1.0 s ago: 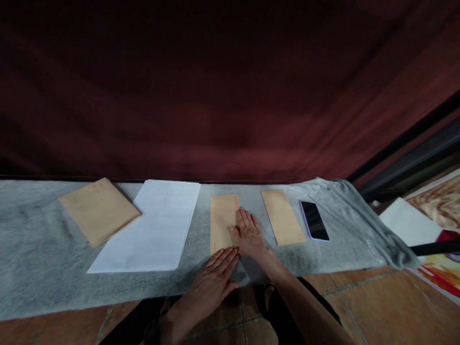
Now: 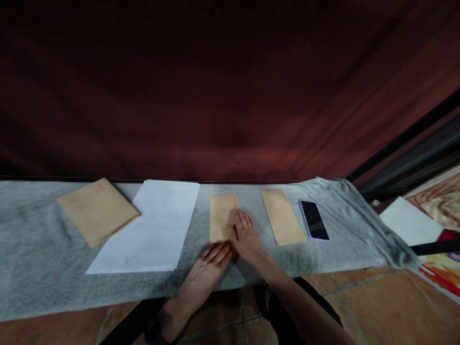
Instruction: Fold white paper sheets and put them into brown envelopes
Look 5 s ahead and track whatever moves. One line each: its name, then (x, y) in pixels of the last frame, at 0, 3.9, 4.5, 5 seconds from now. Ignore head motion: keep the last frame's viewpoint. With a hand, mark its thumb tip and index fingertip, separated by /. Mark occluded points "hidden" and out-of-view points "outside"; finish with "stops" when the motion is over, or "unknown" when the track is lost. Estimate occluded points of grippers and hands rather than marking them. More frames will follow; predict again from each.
left hand: (216, 263)/(233, 254) (235, 240)/(236, 227) (225, 230)/(221, 215) (225, 218)/(227, 204)
right hand: (233, 230)/(235, 214) (224, 251)/(224, 232) (236, 240)/(234, 225) (230, 218)/(230, 207)

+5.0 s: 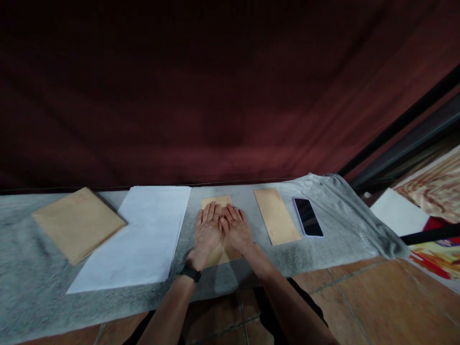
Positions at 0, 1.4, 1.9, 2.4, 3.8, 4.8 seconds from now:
left hand: (218, 221)/(219, 207) (211, 267)/(226, 251) (208, 270)/(223, 256) (202, 268)/(219, 259) (233, 302)/(240, 260) (231, 227)/(230, 212)
right hand: (223, 221)/(222, 210) (230, 234)/(230, 219) (227, 243)/(229, 225) (231, 238)/(227, 225) (219, 224)/(222, 209) (202, 272)/(204, 250)

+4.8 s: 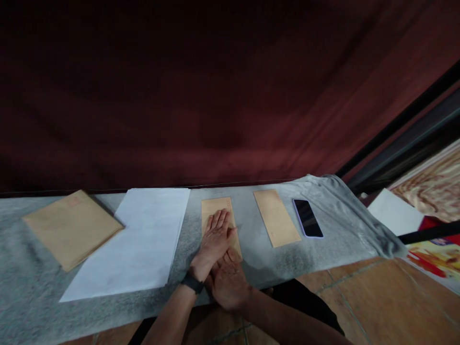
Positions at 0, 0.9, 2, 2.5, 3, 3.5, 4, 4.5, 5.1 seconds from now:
left hand: (232, 230)/(230, 214) (218, 242)/(211, 223) (214, 271)/(221, 252) (220, 272)/(223, 260) (212, 274)/(220, 268) (199, 273)/(212, 262) (202, 260)/(205, 249) (212, 258)/(209, 249) (216, 256)/(208, 253)
right hand: (203, 276)/(204, 253) (226, 280)/(230, 253) (232, 272)/(234, 252) (234, 272)/(235, 252) (240, 259)/(231, 243) (244, 251)/(237, 241) (235, 252)/(234, 246) (241, 247)/(240, 233) (214, 220)/(218, 206)

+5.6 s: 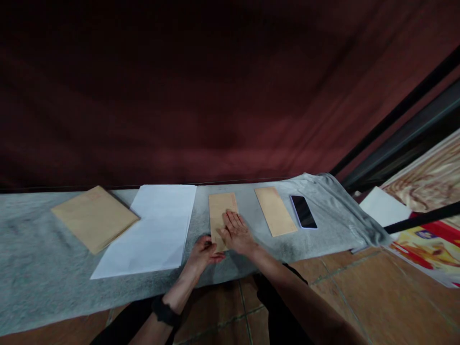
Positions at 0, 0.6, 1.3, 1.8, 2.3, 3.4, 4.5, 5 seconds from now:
brown envelope: (224, 221) (229, 212) (224, 220) (237, 215) (272, 208) (276, 210) stops
white paper sheet: (152, 228) (152, 228) (152, 228) (152, 228) (152, 228) (153, 229) (194, 233) (223, 226)
left hand: (222, 243)/(215, 243) (217, 239)/(220, 237) (227, 239)/(224, 238) (226, 240)/(223, 239) (228, 242)/(225, 241) (196, 240)/(197, 231) (218, 253)/(222, 248) (221, 233)/(218, 222)
right hand: (222, 230)/(223, 215) (242, 238)/(232, 222) (242, 235)/(240, 236) (252, 230)/(248, 232) (280, 225)/(269, 211) (285, 237)/(272, 225) (228, 221)/(223, 221) (240, 222)/(236, 219)

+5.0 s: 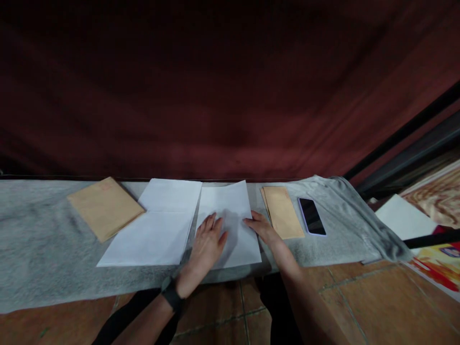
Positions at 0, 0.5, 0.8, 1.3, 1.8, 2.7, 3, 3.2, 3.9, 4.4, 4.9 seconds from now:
left hand: (223, 232)/(222, 220) (223, 233)/(222, 219) (223, 232)/(221, 218) (224, 221)/(225, 208) (220, 218)/(216, 205) (221, 248)/(213, 229) (217, 242)/(212, 225) (223, 214)/(222, 202) (222, 229)/(221, 213) (211, 269)/(213, 248) (205, 262)/(213, 256)
right hand: (244, 222)/(239, 219) (248, 223)/(248, 210) (247, 221)/(249, 206) (232, 210)/(230, 201) (223, 198)/(227, 188) (245, 244)/(249, 228) (248, 234)/(251, 219) (229, 213)/(230, 202) (236, 227)/(238, 212) (250, 263)/(249, 241) (251, 264)/(245, 244)

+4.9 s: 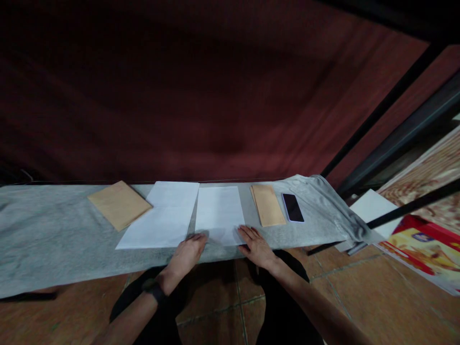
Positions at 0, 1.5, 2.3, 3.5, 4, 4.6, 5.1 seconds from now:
left hand: (202, 244)/(209, 241) (201, 216)/(199, 219) (201, 217)/(199, 209) (212, 214)/(205, 204) (221, 211)/(223, 200) (213, 209)/(207, 200) (222, 229)/(224, 212)
right hand: (241, 247)/(236, 230) (237, 212)/(237, 213) (243, 213)/(243, 205) (230, 213)/(236, 202) (221, 206)/(222, 199) (231, 209)/(237, 199) (221, 224)/(224, 211)

